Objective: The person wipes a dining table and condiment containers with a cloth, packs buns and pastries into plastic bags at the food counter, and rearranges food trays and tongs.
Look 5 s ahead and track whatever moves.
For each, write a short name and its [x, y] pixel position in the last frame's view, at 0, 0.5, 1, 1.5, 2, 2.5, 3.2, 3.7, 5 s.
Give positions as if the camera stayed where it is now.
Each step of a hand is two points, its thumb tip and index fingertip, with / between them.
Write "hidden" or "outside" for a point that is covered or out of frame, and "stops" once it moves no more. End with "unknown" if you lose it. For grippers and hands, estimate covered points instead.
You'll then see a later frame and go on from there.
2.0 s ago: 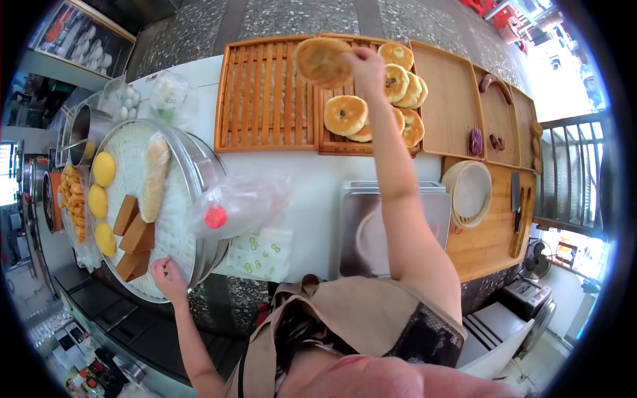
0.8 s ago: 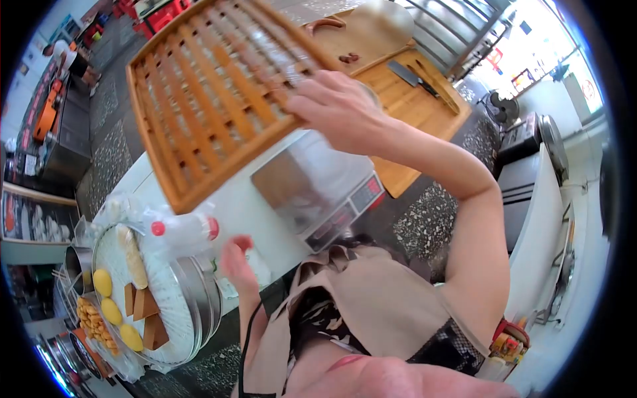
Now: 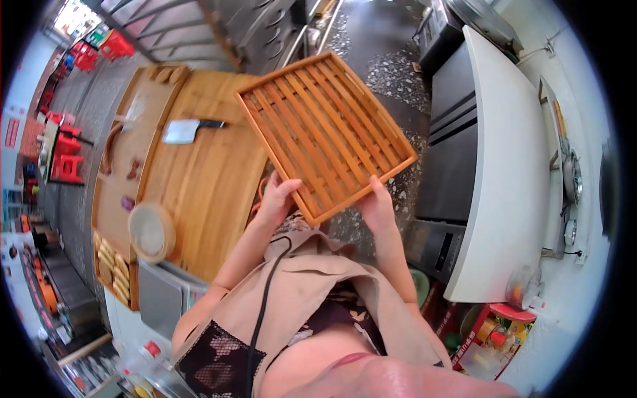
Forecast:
empty slatted wooden tray: [325, 136] [393, 22] outside outside outside hidden hidden hidden hidden
metal tongs: hidden hidden hidden outside outside outside outside [313, 11] [190, 180]
left hand: [297, 180]/[296, 163] [371, 32]/[366, 35] [336, 5]/[323, 6] outside outside outside outside [349, 23]/[342, 28] [193, 274]/[188, 275]
right hand: [375, 177]/[365, 169] [425, 68]/[414, 73] [401, 13]/[399, 15] outside outside outside outside [324, 6]/[310, 6] [181, 184]/[169, 161]

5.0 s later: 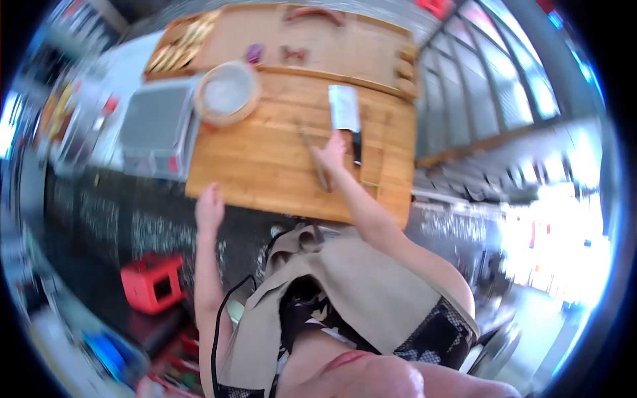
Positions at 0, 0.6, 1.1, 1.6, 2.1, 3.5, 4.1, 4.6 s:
metal tongs: [318, 154] [320, 144] [323, 139] [308, 92] [299, 63] [350, 72] [352, 72] [374, 84]
round bamboo steamer basket: [228, 93] [233, 100] [236, 118] [242, 127] stops
short sausage piece: [301, 54] [301, 54] [301, 54] [301, 54] [299, 52] [342, 67] [338, 60] [370, 72]
short sausage piece: [287, 53] [287, 53] [287, 53] [287, 53] [288, 50] [365, 61] stops
left hand: [218, 194]/[214, 185] [243, 143]/[238, 122] [244, 159]/[243, 141] [199, 141]/[207, 146] stops
right hand: [313, 147]/[338, 127] [314, 166]/[340, 142] [315, 164]/[338, 147] [301, 114]/[323, 102] [298, 81]/[312, 72] [356, 85]/[365, 84] [361, 83]/[365, 79] [375, 101]/[384, 98]

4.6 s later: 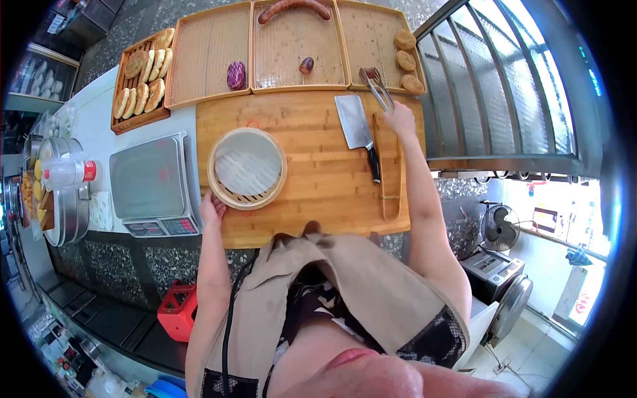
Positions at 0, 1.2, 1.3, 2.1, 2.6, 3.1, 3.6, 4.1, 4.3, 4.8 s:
metal tongs: [379, 92] [337, 15] [330, 13] [385, 52] [389, 70] [379, 29] [264, 88] [240, 81] [330, 75] [387, 95]
long curved sausage: [295, 3] [295, 3] [295, 2] [359, 18] [365, 26] [369, 24] [374, 27] stops
purple striped bun: [236, 76] [236, 76] [236, 76] [236, 76] [236, 76] [236, 76] [236, 76] [230, 68] [323, 44] [389, 74]
left hand: [208, 191]/[217, 193] [208, 192]/[215, 194] [208, 193]/[214, 196] [209, 193]/[216, 195] [209, 192]/[217, 193] [209, 192]/[216, 193] [209, 191]/[218, 192] [208, 192]/[218, 194] [208, 193]/[218, 193] [190, 179]/[199, 187]
right hand: [385, 114]/[392, 108] [341, 27]/[350, 19] [343, 27]/[350, 20] [381, 69]/[393, 71] [376, 68]/[380, 81] [387, 35]/[389, 40] [281, 112]/[295, 96] [255, 98]/[265, 92] [323, 97]/[342, 95] [379, 118]/[402, 112]

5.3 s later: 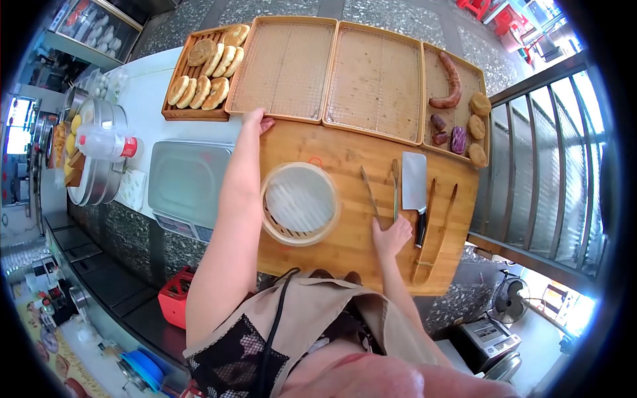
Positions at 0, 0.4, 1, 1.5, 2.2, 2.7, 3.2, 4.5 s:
metal tongs: [383, 195] [382, 195] [386, 199] [389, 201] [384, 197] [383, 197] [369, 209] [366, 209]
light bamboo tray with mesh liner: [284, 70] [281, 66] [342, 65] [384, 81] [377, 80] stops
slatted wooden tray of flatbreads: [204, 74] [204, 74] [204, 74] [204, 74] [204, 74] [204, 74] [208, 77] [281, 69]
left hand: [264, 107]/[264, 111] [260, 101]/[262, 102] [320, 112]/[322, 112] [371, 118]/[369, 122] [370, 120]/[369, 123] [248, 110]/[239, 108] [168, 109]/[169, 105] [227, 97]/[227, 92]

